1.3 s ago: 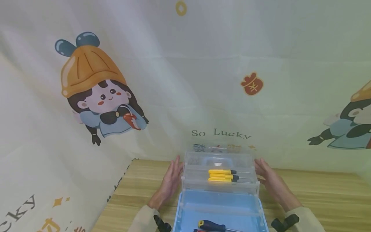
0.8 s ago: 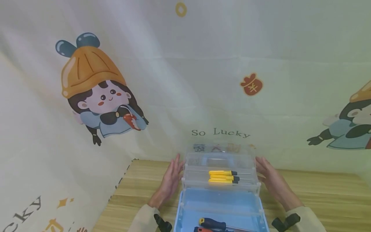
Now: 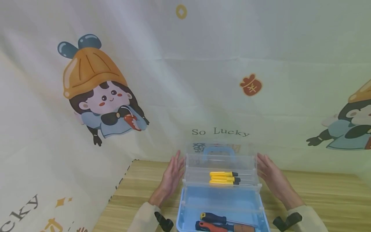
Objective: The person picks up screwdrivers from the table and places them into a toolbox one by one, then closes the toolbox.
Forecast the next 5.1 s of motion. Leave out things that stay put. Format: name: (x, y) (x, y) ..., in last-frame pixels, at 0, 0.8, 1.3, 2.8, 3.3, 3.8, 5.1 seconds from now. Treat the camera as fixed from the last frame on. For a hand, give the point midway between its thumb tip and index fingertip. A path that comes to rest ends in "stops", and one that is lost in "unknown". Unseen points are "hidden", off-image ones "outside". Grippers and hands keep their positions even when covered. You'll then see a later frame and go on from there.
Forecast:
right hand: (252, 151) (253, 150) (254, 152) (253, 152) (252, 153) (250, 156) (249, 168)

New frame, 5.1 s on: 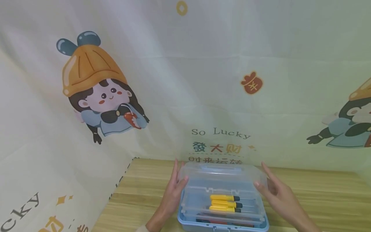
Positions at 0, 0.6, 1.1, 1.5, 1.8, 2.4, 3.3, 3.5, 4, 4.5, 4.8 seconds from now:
blue plastic toolbox with clear lid: (223, 193) (223, 195) (223, 197) (223, 197) (223, 199) (223, 201) stops
left hand: (178, 162) (177, 166) (177, 170) (177, 175) (177, 178) (178, 186) (179, 188) (179, 188) (186, 183) (200, 179) (206, 178)
right hand: (249, 166) (250, 172) (250, 176) (251, 183) (251, 186) (251, 196) (251, 198) (251, 198) (245, 189) (229, 188) (219, 194)

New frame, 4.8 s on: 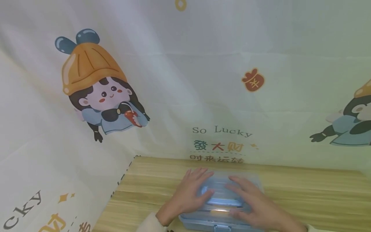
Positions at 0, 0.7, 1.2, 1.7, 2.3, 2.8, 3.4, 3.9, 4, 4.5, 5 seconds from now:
right hand: (219, 193) (214, 206) (215, 217) (208, 227) (205, 230) (206, 230) (206, 225) (210, 209) (211, 207) (212, 202) (212, 201)

